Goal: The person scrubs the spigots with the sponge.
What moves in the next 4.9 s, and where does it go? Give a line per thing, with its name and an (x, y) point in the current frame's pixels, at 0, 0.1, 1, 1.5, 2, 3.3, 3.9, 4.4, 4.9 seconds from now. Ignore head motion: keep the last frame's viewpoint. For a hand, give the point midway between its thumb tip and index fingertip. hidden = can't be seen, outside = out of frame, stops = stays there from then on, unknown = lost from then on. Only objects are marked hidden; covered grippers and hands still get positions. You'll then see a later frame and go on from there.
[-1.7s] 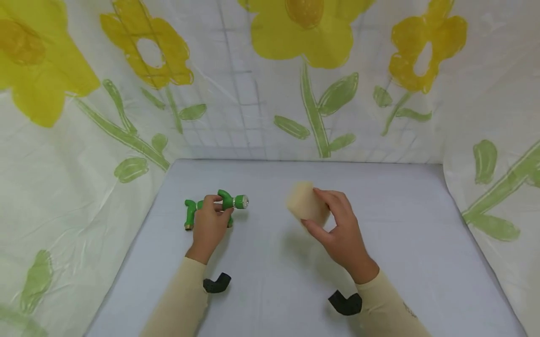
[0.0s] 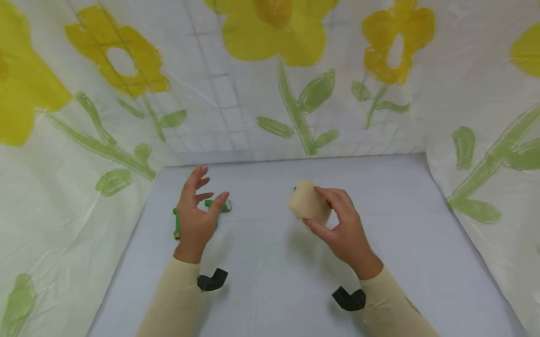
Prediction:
beige sponge: (307, 203) (323, 202) (371, 205) (359, 207) (330, 207) (291, 208) (283, 224) (274, 238) (274, 237)
green spigot with chrome knob: hidden (300, 198) (308, 197) (306, 197) (265, 182) (272, 218) (269, 203) stops
left hand: (212, 182) (224, 181) (315, 192) (311, 191) (261, 174) (261, 204) stops
right hand: (311, 206) (323, 205) (372, 206) (358, 206) (330, 208) (284, 215) (280, 222) (278, 230) (279, 226)

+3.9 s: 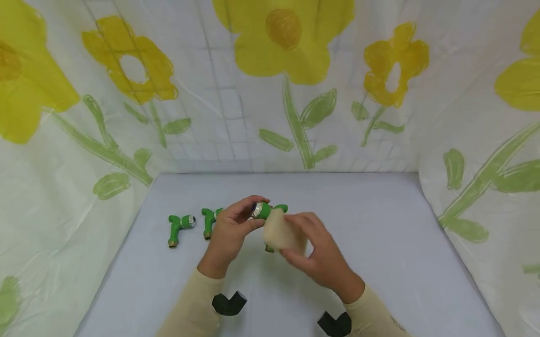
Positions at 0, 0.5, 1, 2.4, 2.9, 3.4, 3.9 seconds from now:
beige sponge: (284, 233) (275, 247) (275, 246) (270, 245) (268, 246) (263, 248) (268, 243)
left hand: (263, 212) (264, 212) (263, 211) (255, 207) stops
right hand: (282, 231) (279, 239) (280, 236) (274, 240) (271, 244) (269, 243) (272, 240)

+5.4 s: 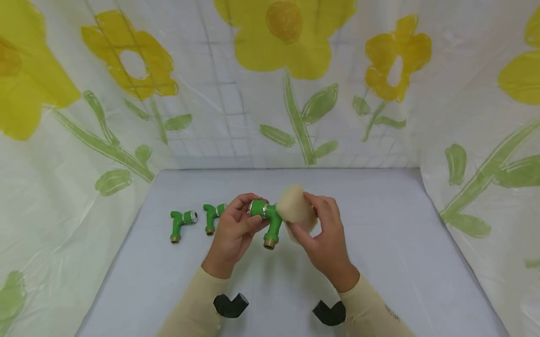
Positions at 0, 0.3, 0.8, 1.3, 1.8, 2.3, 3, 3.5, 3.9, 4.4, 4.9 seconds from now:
beige sponge: (295, 209) (271, 236) (268, 233) (285, 209) (286, 208) (297, 200) (285, 212) (289, 209) (296, 206) stops
green spigot with chrome knob: (271, 216) (268, 205) (267, 205) (263, 211) (264, 212) (268, 216) (269, 199) stops
left hand: (257, 208) (254, 203) (252, 202) (250, 203) (257, 208) (263, 215) (268, 215) (267, 213) (259, 212) (259, 212) (262, 215)
right hand: (292, 212) (275, 233) (272, 230) (282, 214) (284, 209) (295, 204) (286, 212) (289, 210) (294, 208) stops

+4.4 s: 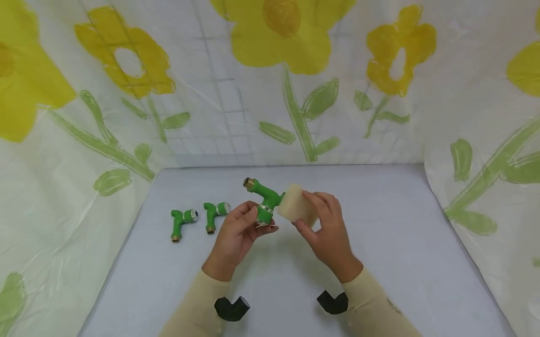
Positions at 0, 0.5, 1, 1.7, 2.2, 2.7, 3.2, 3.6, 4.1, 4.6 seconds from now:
beige sponge: (297, 206) (297, 209) (295, 211) (296, 211) (312, 201) (288, 217) (280, 221) (285, 217) (300, 202) (293, 203)
green spigot with chrome knob: (267, 200) (271, 201) (270, 203) (272, 204) (274, 207) (270, 201) (285, 194) (268, 216) (274, 219) (275, 219)
left hand: (258, 212) (262, 214) (261, 215) (265, 218) (268, 220) (265, 219) (266, 210) (269, 215) (272, 220) (274, 219)
right hand: (295, 208) (295, 211) (294, 214) (300, 211) (310, 205) (295, 214) (280, 224) (283, 219) (299, 204) (297, 205)

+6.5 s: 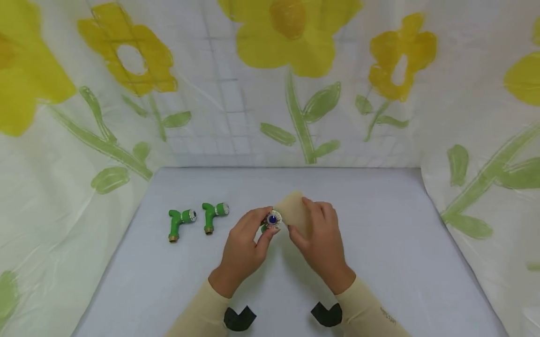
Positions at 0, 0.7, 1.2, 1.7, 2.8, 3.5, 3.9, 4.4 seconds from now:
beige sponge: hidden (280, 225) (292, 223) (296, 220) (294, 214) (295, 218) (294, 217) (296, 223)
green spigot with chrome knob: (273, 220) (266, 244) (275, 216) (273, 213) (271, 223) (271, 218) (269, 213) (272, 220)
left hand: (273, 220) (262, 211) (274, 217) (276, 220) (274, 226) (269, 221) (271, 220) (271, 225)

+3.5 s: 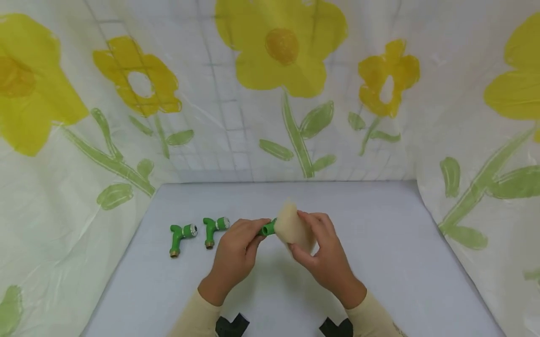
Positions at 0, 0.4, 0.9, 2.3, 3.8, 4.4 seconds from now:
beige sponge: (293, 228) (291, 227) (293, 233) (290, 240) (290, 253) (290, 245)
green spigot with chrome knob: (269, 228) (267, 223) (271, 230) (269, 249) (264, 251) (275, 256)
left hand: (267, 231) (269, 230) (269, 235) (270, 253) (268, 250) (272, 246)
right hand: (291, 228) (292, 229) (296, 232) (291, 242) (286, 253) (286, 240)

